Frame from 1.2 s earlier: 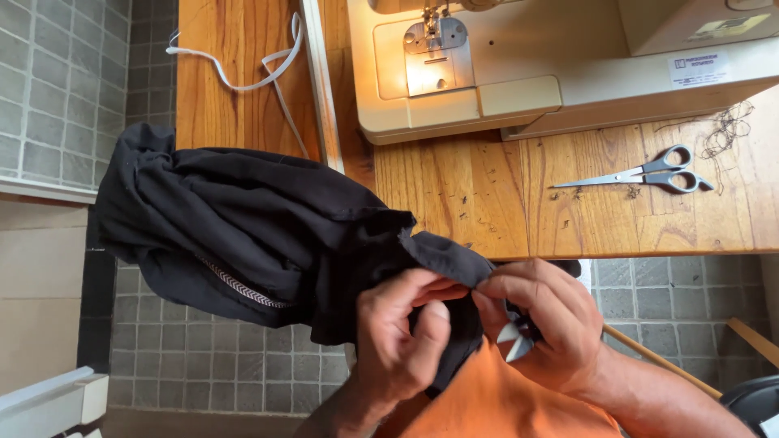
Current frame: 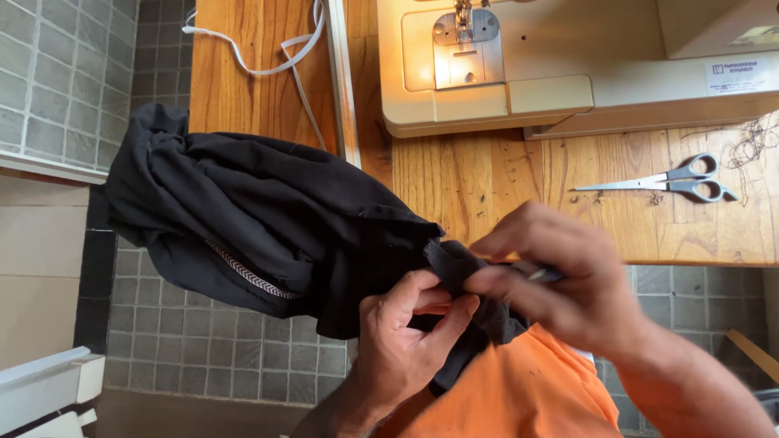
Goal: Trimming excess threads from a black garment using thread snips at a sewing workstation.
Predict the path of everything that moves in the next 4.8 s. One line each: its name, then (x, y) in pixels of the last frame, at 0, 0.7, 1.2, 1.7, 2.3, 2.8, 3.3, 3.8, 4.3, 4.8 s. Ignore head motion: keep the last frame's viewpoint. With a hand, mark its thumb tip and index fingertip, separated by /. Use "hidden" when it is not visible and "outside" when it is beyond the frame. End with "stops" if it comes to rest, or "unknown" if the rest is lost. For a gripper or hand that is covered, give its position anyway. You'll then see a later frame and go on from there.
black garment: (316, 243) (313, 240) (355, 282) (358, 276) (366, 285) (384, 280) (400, 279) (396, 273) stops
thread snips: (542, 273) (524, 262) (542, 209) (542, 219) (549, 259) (524, 323) outside outside outside (776, 283)
left hand: (474, 305)/(450, 294) (449, 310)/(445, 270) (425, 194)/(414, 205) (432, 203)/(427, 202) (428, 247)/(422, 230) (397, 253)/(396, 219) (379, 255)/(368, 218) (375, 223)/(366, 211) (362, 197)/(365, 189) (349, 180)/(350, 175)
right hand: (479, 272)/(483, 251) (475, 266)/(474, 250) (501, 226)/(488, 218) (492, 247)/(492, 220) (493, 278)/(518, 256) (516, 329)/(514, 309) (723, 241)/(731, 230) (703, 216)/(703, 198) (728, 220)/(715, 217) (731, 287)/(710, 292)

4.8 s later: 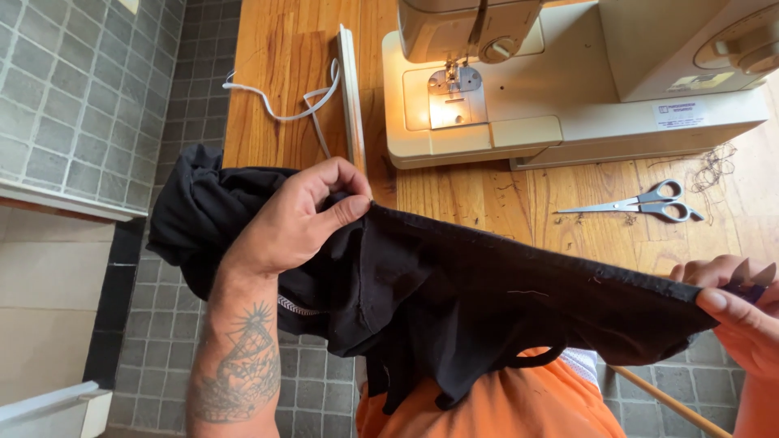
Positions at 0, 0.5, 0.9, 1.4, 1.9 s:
black garment: (408, 280) (411, 284) (360, 269) (351, 250) (340, 236)
thread snips: (747, 286) (712, 282) (599, 365) (473, 369) (466, 351)
left hand: (368, 198)/(368, 195) (379, 216)/(374, 215) (305, 130)/(317, 139) (415, 97)/(412, 102) (406, 95)/(414, 96)
right hand: (709, 292)/(692, 298) (680, 289)/(669, 298) (561, 386)/(568, 386) (443, 395)/(465, 390) (444, 359)/(457, 359)

